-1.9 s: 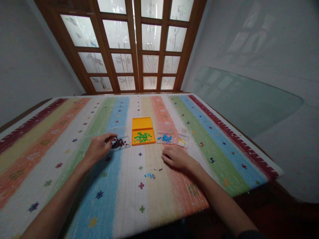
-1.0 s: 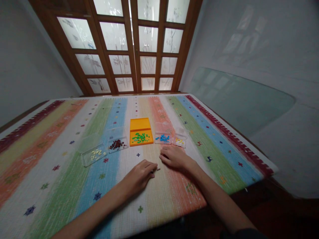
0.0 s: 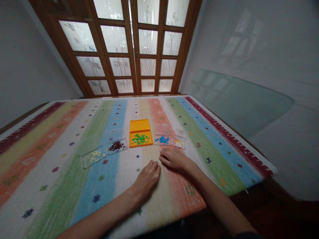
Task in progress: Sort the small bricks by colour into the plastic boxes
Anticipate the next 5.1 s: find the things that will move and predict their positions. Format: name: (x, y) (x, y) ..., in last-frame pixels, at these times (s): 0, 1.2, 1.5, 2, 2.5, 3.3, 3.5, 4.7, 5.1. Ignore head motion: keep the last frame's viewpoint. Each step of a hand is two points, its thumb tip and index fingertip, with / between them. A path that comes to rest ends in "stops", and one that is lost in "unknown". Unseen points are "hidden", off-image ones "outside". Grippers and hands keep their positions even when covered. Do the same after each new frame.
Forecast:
left hand: (153, 173)/(158, 175) (112, 140)/(112, 140) (112, 137)/(112, 137) (116, 153)/(109, 164) (119, 165)/(123, 167) (118, 164)/(120, 170) (119, 163)/(118, 171) (115, 161)/(119, 156) (121, 165)/(126, 160)
right hand: (160, 157)/(163, 159) (160, 157)/(162, 160) (160, 157)/(163, 160) (152, 169)/(155, 166) (139, 181)/(144, 174) (150, 171)/(149, 173) (158, 154)/(158, 156) (161, 149)/(156, 149) (156, 157)/(155, 159)

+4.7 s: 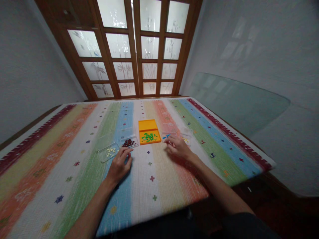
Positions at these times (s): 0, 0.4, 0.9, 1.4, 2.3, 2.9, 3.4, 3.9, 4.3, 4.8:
clear box of cream bricks: (109, 150) (109, 150) (109, 150) (107, 151) (141, 143) (156, 153) (152, 155) (151, 154) (150, 155) (152, 158)
left hand: (130, 155)/(134, 151) (135, 159)/(139, 155) (106, 159)/(81, 135) (110, 159)/(98, 141) (139, 151)/(133, 136) (150, 164)/(145, 146) (147, 157)/(145, 150) (145, 155)/(144, 148) (130, 153)/(112, 128) (128, 150)/(118, 131)
right hand: (169, 145)/(165, 145) (165, 153)/(164, 154) (166, 152)/(165, 154) (167, 151)/(164, 148) (157, 158)/(159, 131) (156, 160)/(156, 147) (154, 161)/(153, 150) (155, 160)/(150, 147) (156, 163)/(151, 152) (158, 168)/(152, 156)

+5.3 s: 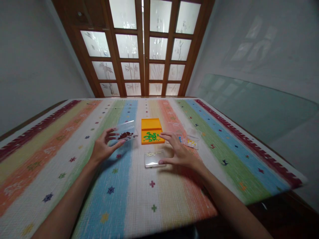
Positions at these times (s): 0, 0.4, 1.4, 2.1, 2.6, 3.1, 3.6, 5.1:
clear box of dark brown bricks: (127, 133) (153, 148) (155, 154) (157, 154) (155, 154) (157, 162) stops
clear box of blue bricks: (176, 135) (176, 135) (176, 135) (176, 135) (176, 135) (175, 137) (172, 138) (155, 151)
left hand: (125, 142)/(117, 130) (146, 156)/(144, 143) (149, 158)/(152, 149) (150, 167)/(149, 140) (150, 166)/(153, 145) (150, 166)/(147, 138) (156, 163)/(145, 131) (149, 157)/(149, 144)
right hand: (160, 164)/(159, 137) (156, 164)/(160, 131) (157, 163)/(158, 151) (163, 160)/(161, 146) (167, 154)/(165, 140) (179, 128)/(177, 126) (178, 124)/(175, 122) (159, 157)/(155, 145)

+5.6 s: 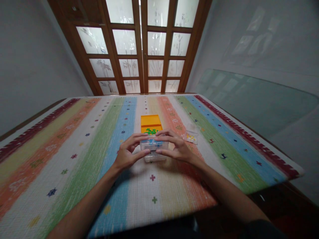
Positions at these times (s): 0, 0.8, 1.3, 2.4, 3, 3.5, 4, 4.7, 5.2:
small clear box of yellow bricks: (191, 137) (191, 137) (191, 137) (169, 137) (152, 141) (153, 143) stops
left hand: (149, 150)/(149, 139) (151, 158)/(152, 141) (151, 159)/(152, 143) (152, 157)/(145, 130) (150, 149)/(144, 135) (150, 148)/(148, 139) (151, 157)/(146, 132) (149, 156)/(148, 138) (149, 157)/(148, 137)
right hand: (158, 153)/(154, 140) (162, 157)/(153, 142) (192, 131)/(195, 120) (167, 129)/(170, 130) (157, 155)/(155, 134) (157, 149)/(155, 141) (161, 147)/(160, 139) (162, 151)/(158, 139) (162, 152)/(158, 139)

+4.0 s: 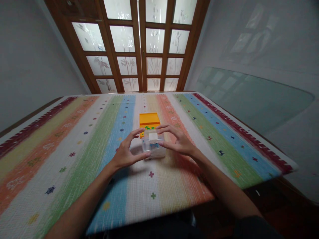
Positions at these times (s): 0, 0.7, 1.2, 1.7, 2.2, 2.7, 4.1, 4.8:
yellow box of green bricks: (150, 123) (150, 123) (150, 123) (150, 123) (149, 122) (142, 108) (137, 121) (132, 121)
left hand: (150, 154)/(145, 129) (147, 153)/(146, 135) (147, 154)/(146, 134) (135, 139)/(130, 123) (144, 136)/(139, 121) (136, 132)/(130, 114) (130, 138)/(124, 116) (133, 133)/(128, 116)
right hand: (160, 144)/(158, 136) (160, 148)/(157, 136) (161, 149)/(157, 136) (162, 132)/(162, 123) (157, 134)/(158, 118) (160, 126)/(162, 110) (162, 110)/(157, 110) (147, 133)/(143, 129)

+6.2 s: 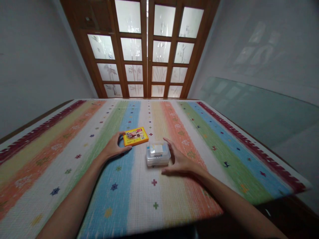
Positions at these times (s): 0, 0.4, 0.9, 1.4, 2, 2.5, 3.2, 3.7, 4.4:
clear box of cream bricks: (158, 163) (158, 163) (158, 164) (163, 155) (158, 155) (158, 155) (157, 155) (166, 142) (176, 128)
clear box of dark brown bricks: (158, 159) (158, 159) (158, 160) (163, 151) (159, 151) (158, 151) (157, 151) (167, 138) (176, 125)
clear box of blue bricks: (158, 153) (158, 153) (158, 153) (163, 145) (159, 144) (157, 146) (158, 145) (167, 134) (177, 121)
small clear box of yellow bricks: (157, 149) (157, 149) (158, 147) (166, 140) (160, 138) (157, 140) (158, 140) (167, 129) (178, 116)
yellow box of green bricks: (136, 137) (137, 139) (138, 139) (148, 146) (156, 157) (156, 159) (156, 158) (165, 145) (174, 131)
left hand: (132, 147)/(126, 134) (133, 147)/(128, 136) (134, 149)/(130, 138) (143, 157)/(141, 138) (149, 164)/(149, 143) (149, 164)/(148, 144) (134, 146)/(130, 153) stops
right hand: (163, 175)/(163, 139) (161, 168)/(162, 140) (161, 169)/(163, 143) (165, 160)/(169, 138) (162, 159)/(163, 137) (161, 160)/(162, 135) (165, 165)/(168, 132) unknown

